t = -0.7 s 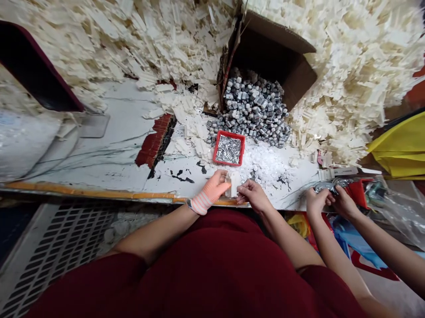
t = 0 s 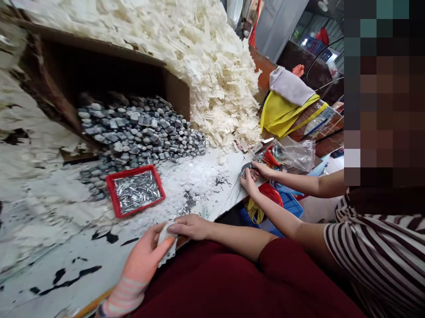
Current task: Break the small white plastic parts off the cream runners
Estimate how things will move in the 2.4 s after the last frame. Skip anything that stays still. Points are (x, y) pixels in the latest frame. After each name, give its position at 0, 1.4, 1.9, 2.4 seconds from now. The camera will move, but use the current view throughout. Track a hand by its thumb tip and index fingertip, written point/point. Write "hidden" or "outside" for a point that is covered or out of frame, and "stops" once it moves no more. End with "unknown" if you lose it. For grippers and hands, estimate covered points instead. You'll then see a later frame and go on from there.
cream plastic runner piece: (167, 242) hidden hidden (125, 238)
right hand: (168, 229)/(175, 235) (162, 253)/(173, 252) (129, 279)/(127, 259) (138, 249)/(135, 224)

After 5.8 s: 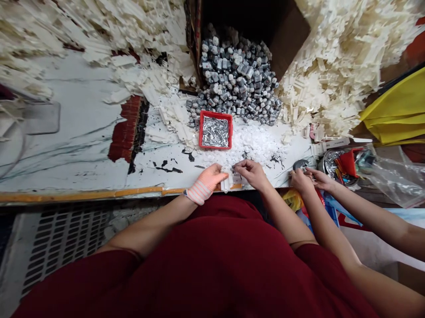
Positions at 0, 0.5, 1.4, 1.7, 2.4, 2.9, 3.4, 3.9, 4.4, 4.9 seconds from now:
cream plastic runner piece: (226, 183) (225, 182) (212, 181) (212, 181) (214, 183) (224, 182) (223, 184) (218, 185) (220, 183) (227, 177)
left hand: (229, 174)/(225, 171) (229, 174)/(222, 171) (216, 173)/(211, 170) (216, 174)/(212, 171) (220, 174)/(215, 170) (227, 174)/(221, 171) (227, 177)/(219, 175) (224, 177)/(217, 175) (224, 173)/(218, 171) (230, 171)/(225, 168)
right hand: (238, 166)/(237, 167) (230, 166)/(229, 168) (247, 172)/(244, 171) (244, 174)/(237, 172) (251, 169)/(247, 166) (233, 169)/(233, 170) (227, 174)/(227, 176) (242, 160)/(239, 160) (243, 162)/(243, 163) (236, 165)/(236, 167)

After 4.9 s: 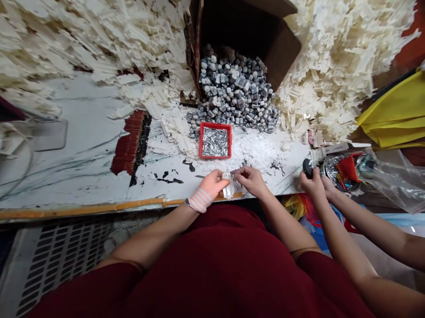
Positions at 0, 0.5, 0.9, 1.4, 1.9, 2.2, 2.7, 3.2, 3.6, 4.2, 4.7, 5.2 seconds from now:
cream plastic runner piece: (228, 187) (226, 196) (227, 197) (228, 192) (229, 192) (230, 194) (231, 193) (228, 198) (221, 191) (218, 167) (227, 180) (230, 181)
left hand: (230, 181)/(226, 178) (229, 189)/(225, 188) (231, 190)/(226, 188) (231, 186)/(226, 185) (231, 188)/(225, 186) (234, 188)/(229, 185) (237, 187)/(237, 182) (231, 192)/(230, 187) (225, 185)/(221, 180) (224, 165)/(217, 162) (230, 171)/(225, 168) (233, 172)/(228, 170)
right hand: (236, 175)/(236, 177) (234, 186)/(235, 187) (236, 184)/(234, 186) (238, 174)/(237, 176) (231, 179)/(233, 182) (281, 164)/(280, 166) (236, 188)/(239, 186) (234, 172)/(237, 171) (245, 130)/(245, 128) (227, 166)/(225, 167) (283, 148)/(281, 146) (284, 140)/(283, 144)

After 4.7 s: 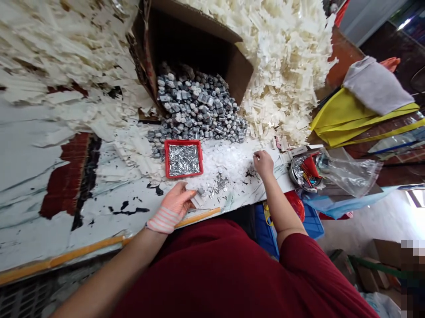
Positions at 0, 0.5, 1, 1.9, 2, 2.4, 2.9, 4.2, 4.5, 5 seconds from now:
cream plastic runner piece: (198, 199) (201, 199) (200, 200) (190, 194) (190, 194) (194, 203) (109, 257) hidden hidden hidden
left hand: (200, 189)/(194, 186) (204, 189)/(198, 188) (200, 195)/(194, 190) (191, 193)/(188, 185) unknown
right hand: (253, 155)/(252, 153) (252, 148)/(252, 152) (206, 198)/(212, 198) (189, 209)/(201, 208) (190, 209)/(202, 204) (188, 217)/(194, 204) (207, 189)/(208, 174) (212, 187)/(212, 186) (206, 190)/(206, 190) (205, 191)/(206, 193)

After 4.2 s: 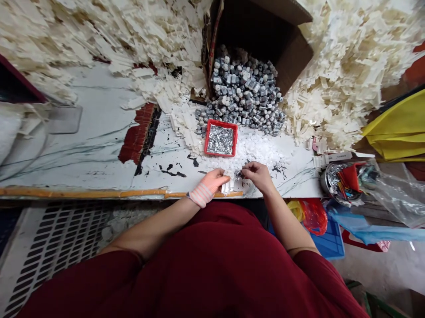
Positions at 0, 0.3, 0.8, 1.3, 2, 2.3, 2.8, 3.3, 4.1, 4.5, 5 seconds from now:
cream plastic runner piece: (226, 185) (229, 185) (229, 188) (228, 188) (229, 195) (224, 189) (229, 191) (229, 194) (231, 191) (235, 191) (238, 189)
left hand: (232, 177)/(227, 176) (232, 177)/(227, 176) (232, 180)/(225, 179) (231, 181)/(225, 179) (232, 188)/(226, 184) (228, 182)/(225, 180) (233, 184)/(228, 181) (233, 185)/(228, 184) (236, 185)/(230, 183) (240, 185)/(234, 183) (240, 185)/(236, 182)
right hand: (241, 172)/(241, 171) (237, 172)/(236, 173) (236, 173)/(237, 175) (234, 174)/(235, 176) (234, 184)/(236, 187) (245, 163)/(244, 165) (237, 180)/(238, 183) (236, 183)/(235, 186) (238, 178)/(238, 180) (239, 178)/(240, 180) (243, 178)/(244, 180)

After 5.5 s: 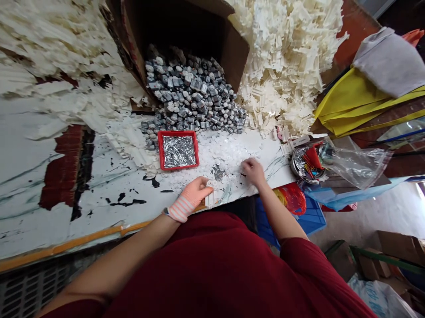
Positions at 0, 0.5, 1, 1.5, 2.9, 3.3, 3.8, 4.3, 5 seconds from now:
cream plastic runner piece: (211, 196) (212, 193) (204, 199) (195, 202) (198, 189) (196, 189) (195, 192) (196, 195) (196, 190)
flat cream plastic cover piece: hidden hidden hidden hidden hidden (250, 121) (229, 143) (202, 187) (199, 183)
left hand: (213, 189)/(209, 188) (214, 187)/(214, 182) (208, 192)/(210, 186) (197, 194)/(195, 190) (198, 178)/(194, 175) (196, 179)/(192, 179) (197, 181)/(195, 179) (196, 185)/(192, 182) (198, 187)/(196, 179)
right hand: (241, 164)/(242, 166) (223, 180)/(225, 181) (206, 187)/(212, 186) (239, 127)/(235, 126) (216, 164)/(214, 166) (251, 125)/(250, 124) (235, 144)/(235, 144) (204, 188)/(212, 187) (201, 190)/(209, 190)

